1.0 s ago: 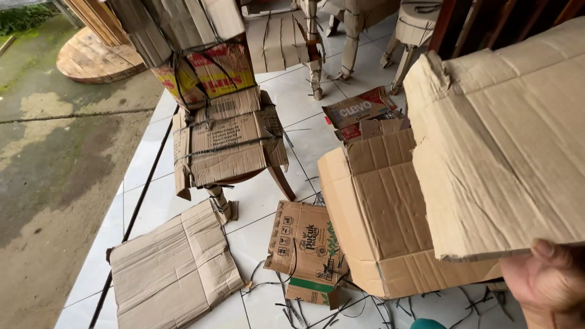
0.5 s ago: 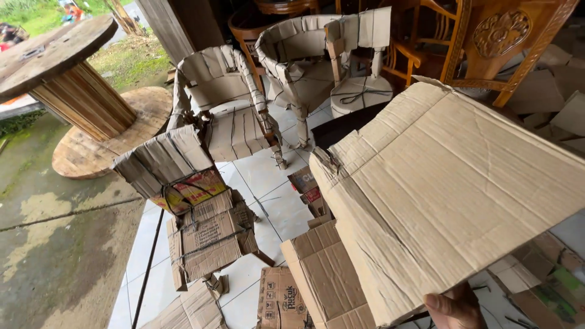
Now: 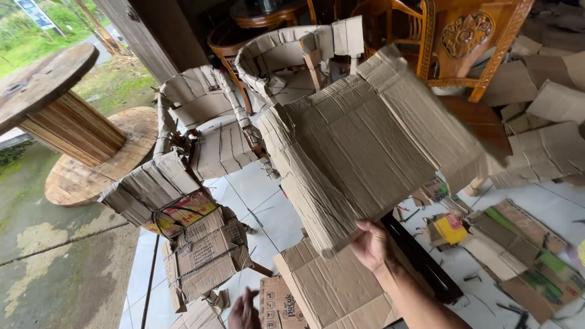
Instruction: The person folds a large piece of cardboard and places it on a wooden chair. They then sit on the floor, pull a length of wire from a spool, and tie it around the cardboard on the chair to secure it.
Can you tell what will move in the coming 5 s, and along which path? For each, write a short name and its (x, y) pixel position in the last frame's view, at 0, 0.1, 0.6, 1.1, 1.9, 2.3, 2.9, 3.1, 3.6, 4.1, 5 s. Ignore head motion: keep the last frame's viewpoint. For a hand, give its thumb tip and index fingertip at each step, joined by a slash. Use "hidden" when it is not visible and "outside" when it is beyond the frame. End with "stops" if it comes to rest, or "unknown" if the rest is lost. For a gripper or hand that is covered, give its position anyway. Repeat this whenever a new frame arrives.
large creased cardboard sheet: (366, 151) (361, 164) (359, 157) (366, 161) (358, 170) (361, 162) (352, 156) (357, 158) (355, 142) (344, 159) (351, 161)
left hand: (246, 287)/(261, 292) (260, 260)/(266, 263) (310, 190)/(287, 198) (307, 179)/(307, 193) (294, 182)/(299, 190) (287, 183)/(293, 192) (289, 175)/(279, 179) (310, 175)/(291, 178) (295, 169)/(285, 175) (292, 169)/(282, 179) (304, 179)/(290, 187)
right hand: (357, 225)/(355, 208) (351, 225)/(351, 223) (338, 232)/(341, 230) (413, 140)/(430, 130) (407, 156)/(421, 150) (432, 130)/(435, 131) (398, 117)/(397, 106) (398, 118)/(398, 112) (392, 98)/(398, 71) (418, 124)/(400, 134) (399, 130)/(402, 130)

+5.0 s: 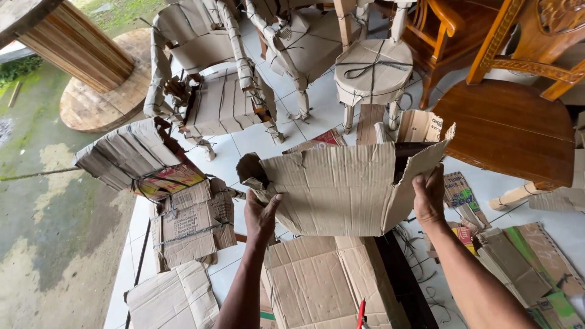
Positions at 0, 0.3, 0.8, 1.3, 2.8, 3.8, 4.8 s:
large creased cardboard sheet: (343, 189) (337, 184) (333, 178) (337, 177) (351, 175) (355, 189) (350, 187)
long gray tying cord: hidden hidden hidden hidden (390, 250) (390, 128) (373, 235)
left hand: (282, 196)/(267, 199) (281, 197)/(268, 205) (263, 188)/(259, 195) (268, 182)/(268, 188) (270, 184)/(269, 192) (259, 182)/(268, 175) (255, 189)/(268, 192)
right hand: (413, 171)/(422, 161) (404, 162)/(409, 156) (430, 146)/(416, 163) (446, 141)/(422, 153) (467, 175)/(456, 177) (338, 102)/(330, 107) (291, 140)/(285, 144)

